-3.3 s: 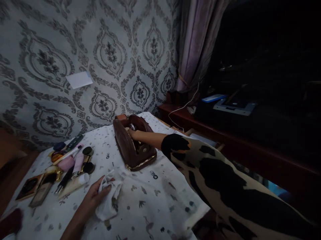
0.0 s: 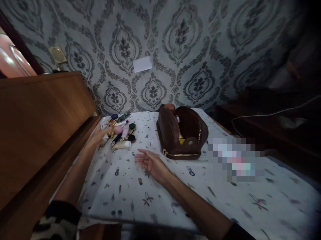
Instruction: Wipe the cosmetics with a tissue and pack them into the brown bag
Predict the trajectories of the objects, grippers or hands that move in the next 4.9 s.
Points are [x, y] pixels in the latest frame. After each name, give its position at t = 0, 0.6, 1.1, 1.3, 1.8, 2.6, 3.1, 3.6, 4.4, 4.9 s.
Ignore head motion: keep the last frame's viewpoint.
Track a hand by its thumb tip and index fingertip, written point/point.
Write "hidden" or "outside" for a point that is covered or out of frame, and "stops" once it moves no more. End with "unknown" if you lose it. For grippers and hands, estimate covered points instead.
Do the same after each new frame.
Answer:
white tissue: hidden [155, 158] [133, 145] [132, 145] [130, 147] [132, 159] [132, 150] [128, 149] [138, 153] [127, 150]
square gold and black compact: hidden [143, 146] [142, 152] [141, 152] [141, 156] [140, 167] [143, 154] [137, 157] [144, 152] [136, 154]
right hand: [144, 151]/[139, 151] [154, 145]/[145, 147] [150, 145]/[143, 146] [151, 145]/[143, 147] [150, 146]/[141, 151] [140, 163]/[139, 164] [148, 149]/[144, 147] [142, 159]/[144, 156] [150, 153]/[151, 147] [145, 155]/[148, 156]

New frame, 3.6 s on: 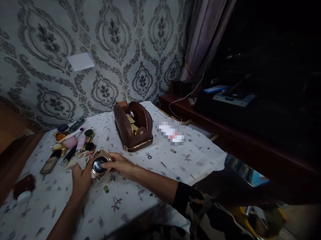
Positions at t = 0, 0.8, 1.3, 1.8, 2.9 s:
white tissue: [82, 162] [96, 161] [79, 164] hidden [93, 159]
square gold and black compact: [101, 165] [108, 156] [99, 162] [105, 155] [105, 150]
left hand: [92, 155]/[93, 153] [103, 158]/[97, 146] [89, 154]/[91, 151] unknown
right hand: [98, 166]/[103, 162] [105, 156]/[109, 149] [101, 161]/[107, 160] [104, 160]/[108, 153] [106, 155]/[112, 152]

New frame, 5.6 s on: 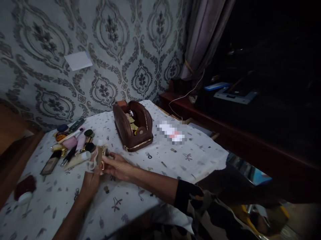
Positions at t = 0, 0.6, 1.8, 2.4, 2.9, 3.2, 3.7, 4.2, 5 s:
white tissue: [93, 161] [97, 179] [106, 178] [109, 178] [111, 178] [112, 177] [112, 177] [103, 165] [20, 189]
square gold and black compact: [101, 160] [102, 147] [129, 109] hidden hidden hidden hidden hidden hidden
dark red bottle with white cap: [25, 189] [25, 189] [25, 189] [25, 189] [25, 189] [25, 189] [25, 189] [25, 189] [40, 177]
left hand: [100, 164]/[102, 150] [102, 168]/[103, 162] [107, 175]/[110, 161] [106, 175]/[113, 161] [104, 176]/[114, 163] [104, 176]/[114, 163] [104, 175]/[114, 163] [100, 166]/[105, 160] [35, 180]/[30, 175]
right hand: [103, 156]/[103, 155] [95, 161]/[102, 142] [133, 113]/[129, 108] [135, 115]/[132, 112] [137, 116]/[136, 116] [137, 116]/[136, 117] [111, 144]/[118, 144] [98, 154]/[107, 164] [93, 163]/[102, 174]

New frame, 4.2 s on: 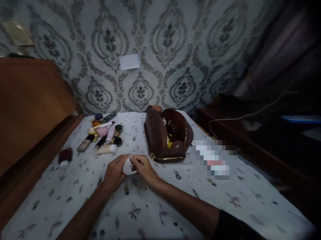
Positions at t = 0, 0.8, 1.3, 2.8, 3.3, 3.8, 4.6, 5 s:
white tissue: [128, 166] [60, 157] [81, 147] [66, 146] [66, 152] [71, 155] [137, 157] [118, 147]
beige foundation bottle with black cap: [86, 143] [86, 143] hidden [76, 145] [81, 146] [87, 144] [131, 149] [124, 165]
dark red bottle with white cap: [65, 157] [77, 153] [83, 151] [89, 151] stops
left hand: [125, 165]/[131, 161] [70, 154]/[68, 148] [82, 149]/[82, 141] [79, 145]/[73, 143] [80, 149]/[78, 143] [87, 148]/[88, 144] [137, 164]/[137, 150] [123, 143]/[124, 144]
right hand: [128, 154]/[132, 167] [122, 161]/[126, 174] [121, 162]/[126, 175] [121, 164]/[125, 176] [162, 120]/[170, 132] unknown

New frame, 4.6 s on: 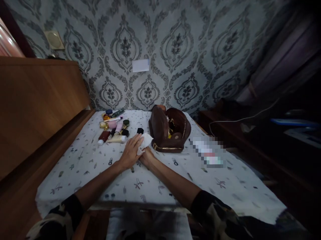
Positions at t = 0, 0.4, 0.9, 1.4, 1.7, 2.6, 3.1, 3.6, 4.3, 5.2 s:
white tissue: [144, 143] [129, 134] [131, 140] [125, 137] [128, 141] [138, 147] [139, 148] [136, 145] [143, 153] [136, 146]
beige foundation bottle with black cap: [140, 136] [134, 148] [134, 150] [136, 150] [137, 146] [146, 141] [143, 142] [140, 147] [144, 142] [139, 147]
left hand: [144, 148]/[145, 138] [134, 130]/[134, 133] [133, 132]/[133, 135] [130, 132]/[131, 138] [127, 130]/[134, 133] [141, 148]/[143, 145] [140, 148]/[142, 147] [137, 142]/[138, 140] [141, 153]/[146, 149] [134, 142]/[135, 140]
right hand: [140, 135]/[133, 136] [133, 142]/[131, 147] [133, 148]/[133, 150] [136, 146]/[134, 150] [139, 142]/[137, 144] [146, 139]/[143, 139] [144, 140]/[144, 140] [139, 143]/[139, 141] [144, 140]/[144, 140] [139, 146]/[139, 141]

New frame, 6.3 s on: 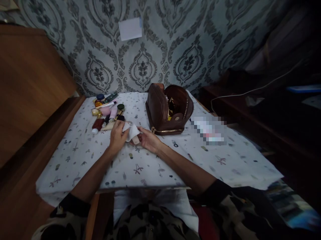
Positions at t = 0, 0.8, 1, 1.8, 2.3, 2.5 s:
white tissue: [131, 131] [130, 138] [126, 136] stops
beige foundation bottle with black cap: [134, 136] [136, 129] [134, 131] [135, 133] [135, 134] [135, 130]
left hand: [127, 128]/[129, 125] [130, 128]/[131, 131] [125, 121]/[127, 130] [131, 126]/[129, 127] [131, 126]/[129, 127] [129, 123]/[129, 126]
right hand: [138, 127]/[135, 128] [138, 131]/[138, 123] [136, 133]/[136, 124] [134, 135]/[136, 122] [134, 136]/[136, 121] [135, 133]/[137, 119]

